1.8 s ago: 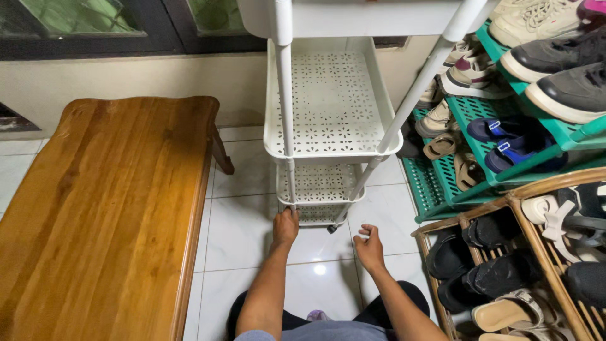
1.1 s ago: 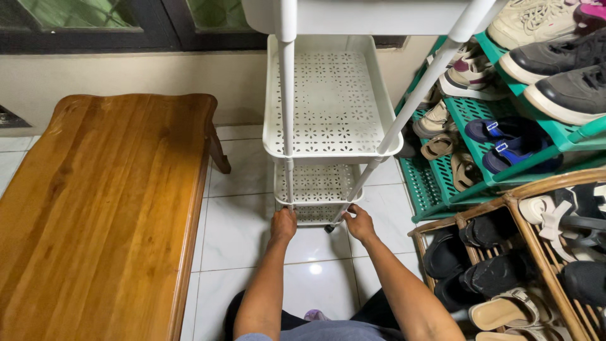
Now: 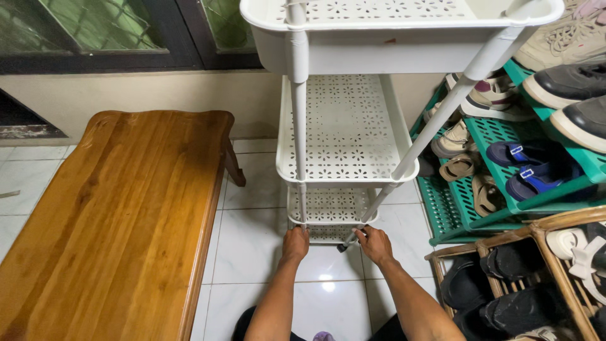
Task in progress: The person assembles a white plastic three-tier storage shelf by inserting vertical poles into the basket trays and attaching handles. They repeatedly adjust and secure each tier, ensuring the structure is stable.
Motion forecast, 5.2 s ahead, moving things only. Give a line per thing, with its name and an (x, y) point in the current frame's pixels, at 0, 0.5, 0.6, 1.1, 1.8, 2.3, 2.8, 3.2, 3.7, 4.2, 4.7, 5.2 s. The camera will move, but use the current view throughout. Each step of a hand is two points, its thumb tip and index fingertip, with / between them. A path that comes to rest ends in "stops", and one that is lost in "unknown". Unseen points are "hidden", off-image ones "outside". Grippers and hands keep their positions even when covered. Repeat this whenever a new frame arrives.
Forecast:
left hand: (307, 230)/(304, 233) (308, 230)/(304, 233) (308, 230)/(304, 233) (308, 230)/(303, 234) (276, 181)/(279, 149) (284, 183)/(286, 163) (329, 201)/(324, 188) (390, 203)/(380, 194) (426, 194)/(419, 190) (437, 195)/(431, 181) (258, 123)/(246, 124) (277, 130)/(273, 144)
right hand: (355, 230)/(360, 236) (353, 231)/(361, 235) (353, 230)/(361, 233) (353, 231)/(360, 234) (412, 204)/(441, 186) (406, 162)/(397, 165) (430, 133)/(419, 144) (438, 111)/(431, 113) (433, 85)/(427, 89) (501, 82)/(463, 82) (459, 129)/(431, 140) (478, 115)/(450, 133)

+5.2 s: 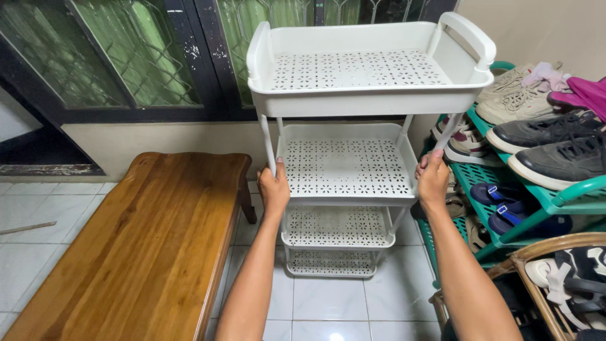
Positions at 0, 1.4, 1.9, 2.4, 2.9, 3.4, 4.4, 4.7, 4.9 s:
left hand: (283, 159)/(280, 171) (432, 99)/(405, 73) (456, 124)/(454, 79) (430, 120)/(436, 68) (330, 114)/(295, 78) (451, 123)/(467, 68) (360, 117)/(346, 59) (318, 118)/(309, 73) (321, 116)/(311, 68)

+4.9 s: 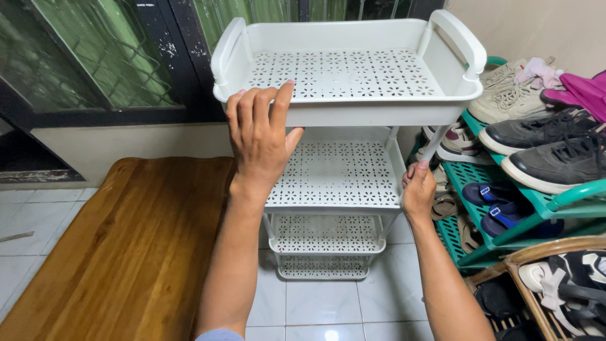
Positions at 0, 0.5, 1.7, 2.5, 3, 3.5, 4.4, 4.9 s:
left hand: (303, 130)/(290, 83) (297, 214)/(283, 180) (303, 220)/(283, 177) (388, 213)/(386, 209) (390, 228)/(387, 207) (257, 193)/(258, 182) (257, 194)/(256, 175) (257, 192)/(256, 175)
right hand: (425, 163)/(410, 177) (423, 163)/(408, 177) (423, 164)/(407, 178) (423, 163)/(404, 174) (413, 177)/(408, 175) (405, 193)/(403, 181) (404, 194)/(399, 186) (407, 193)/(404, 182)

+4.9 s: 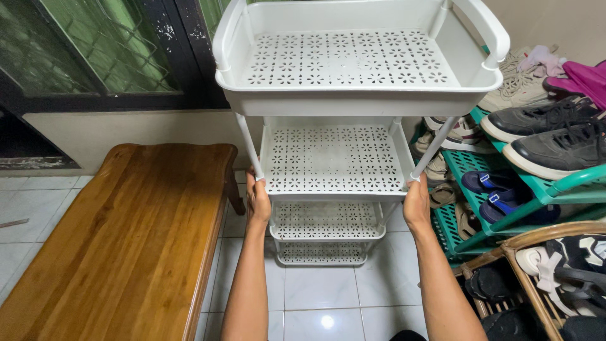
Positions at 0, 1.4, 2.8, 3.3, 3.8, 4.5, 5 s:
left hand: (260, 180)/(259, 163) (268, 216)/(267, 205) (269, 145)/(271, 129) (270, 145)/(274, 138) (270, 144)/(272, 140) (263, 141)/(259, 139) (270, 224)/(262, 208)
right hand: (413, 181)/(410, 170) (397, 208)/(398, 202) (401, 146)/(397, 130) (401, 144)/(403, 124) (397, 146)/(400, 127) (403, 137)/(406, 137) (404, 219)/(409, 204)

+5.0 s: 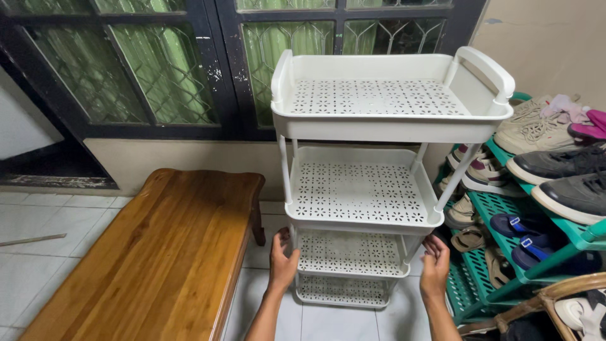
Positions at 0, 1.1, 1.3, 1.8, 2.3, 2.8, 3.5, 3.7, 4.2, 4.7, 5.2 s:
left hand: (294, 248)/(286, 231) (295, 239)/(291, 237) (295, 240)/(290, 236) (294, 240)/(291, 236) (296, 257)/(290, 248) (294, 259)/(291, 252) (296, 254)/(291, 251) (296, 254)/(292, 252) (294, 257)/(292, 257) (294, 273)/(292, 263) (294, 276)/(291, 271)
right hand: (429, 250)/(433, 236) (415, 248)/(418, 238) (415, 248)/(420, 237) (411, 251)/(416, 241) (411, 253)/(412, 245) (411, 256)/(415, 247) (375, 273)/(397, 260) (374, 274)/(396, 263) (363, 281)/(386, 264) (348, 296)/(361, 259) (346, 297)/(363, 258)

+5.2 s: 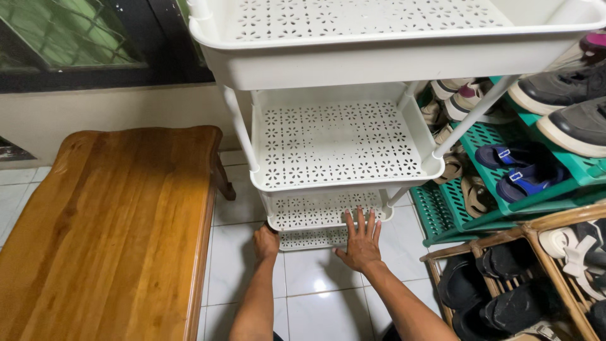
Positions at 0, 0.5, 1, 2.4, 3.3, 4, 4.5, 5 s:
left hand: (275, 232)/(271, 228) (275, 228)/(271, 225) (318, 254)/(315, 244) (318, 222)/(325, 208) (319, 223)/(326, 208) (338, 230)/(331, 203) (278, 165)/(264, 151) (316, 205)/(304, 188)
right hand: (334, 252)/(349, 211) (334, 253)/(350, 211) (336, 252)/(349, 211) (382, 219)/(384, 218) (381, 220)/(383, 221) (419, 200)/(431, 193) (387, 178)/(443, 170) (401, 151)/(447, 134)

